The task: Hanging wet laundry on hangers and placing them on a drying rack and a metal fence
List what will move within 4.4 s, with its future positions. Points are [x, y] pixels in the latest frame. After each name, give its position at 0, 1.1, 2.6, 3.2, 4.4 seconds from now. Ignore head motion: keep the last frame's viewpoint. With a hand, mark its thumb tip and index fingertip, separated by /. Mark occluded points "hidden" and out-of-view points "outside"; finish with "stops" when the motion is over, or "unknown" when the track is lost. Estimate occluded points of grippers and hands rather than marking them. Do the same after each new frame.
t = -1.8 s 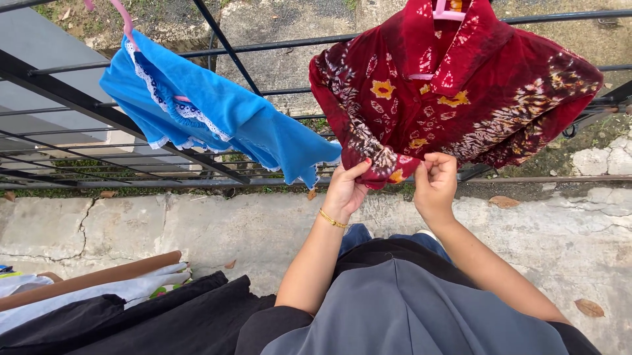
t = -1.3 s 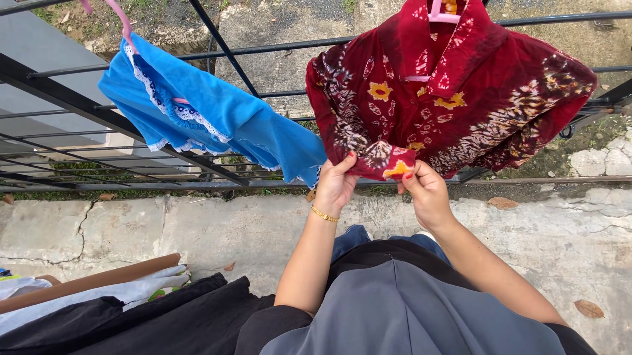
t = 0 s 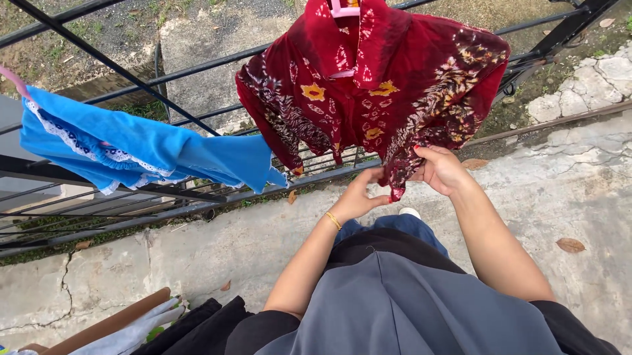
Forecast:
red batik shirt on pink hanger: [373, 94] [392, 91] [385, 86] [392, 91] [392, 86]
left hand: [389, 197]/[380, 170] [378, 181]/[386, 175] [354, 163]/[358, 170] [383, 181]/[375, 161] [355, 184]/[334, 183]
right hand: [415, 145]/[416, 154] [412, 164]/[405, 170] [394, 164]/[399, 161] [390, 172]/[396, 171] [396, 158]/[404, 157]

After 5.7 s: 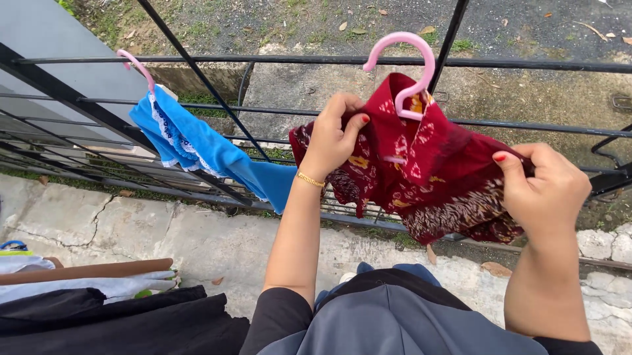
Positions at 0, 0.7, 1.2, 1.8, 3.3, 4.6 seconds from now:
red batik shirt on pink hanger: [415, 168] [361, 189] [270, 192] [92, 159] [69, 133] [17, 165]
blue lace-trimmed garment on pink hanger: [202, 146] [202, 146] [202, 146] [202, 146] [202, 146] [266, 150]
left hand: [362, 114]/[360, 111] [292, 172]/[280, 159] [213, 213]/[187, 204] [110, 257]/[87, 251] [91, 244]/[79, 236] [234, 205]/[234, 193]
right hand: [504, 148]/[509, 153] [457, 166]/[454, 164] [335, 151]/[340, 155] [147, 109]/[155, 119] [128, 117]/[134, 106] [322, 132]/[331, 138]

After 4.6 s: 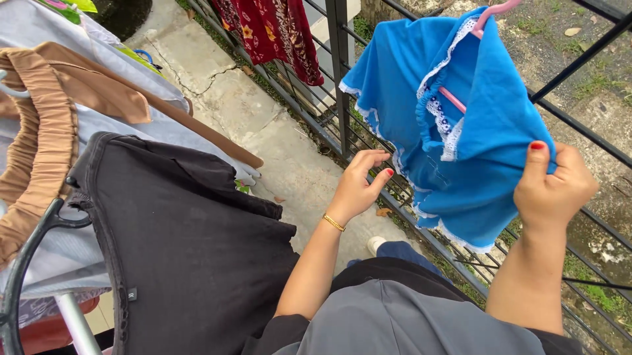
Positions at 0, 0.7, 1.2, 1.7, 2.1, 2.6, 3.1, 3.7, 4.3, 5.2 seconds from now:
blue lace-trimmed garment on pink hanger: [444, 128] [337, 118] [327, 70] [349, 76] [350, 61] [354, 68] [354, 68] hidden hidden hidden
left hand: [389, 171]/[390, 157] [341, 192]/[337, 182] [317, 186]/[314, 178] [323, 177]/[320, 169] [328, 188]/[324, 179] [357, 220]/[348, 212] [406, 339]/[390, 330] outside outside outside
right hand: [540, 143]/[540, 154] [436, 99]/[443, 120] [412, 58]/[407, 66] [408, 35]/[413, 54] [404, 83]/[411, 75] [386, 192]/[385, 187] [394, 286]/[391, 280] outside outside outside

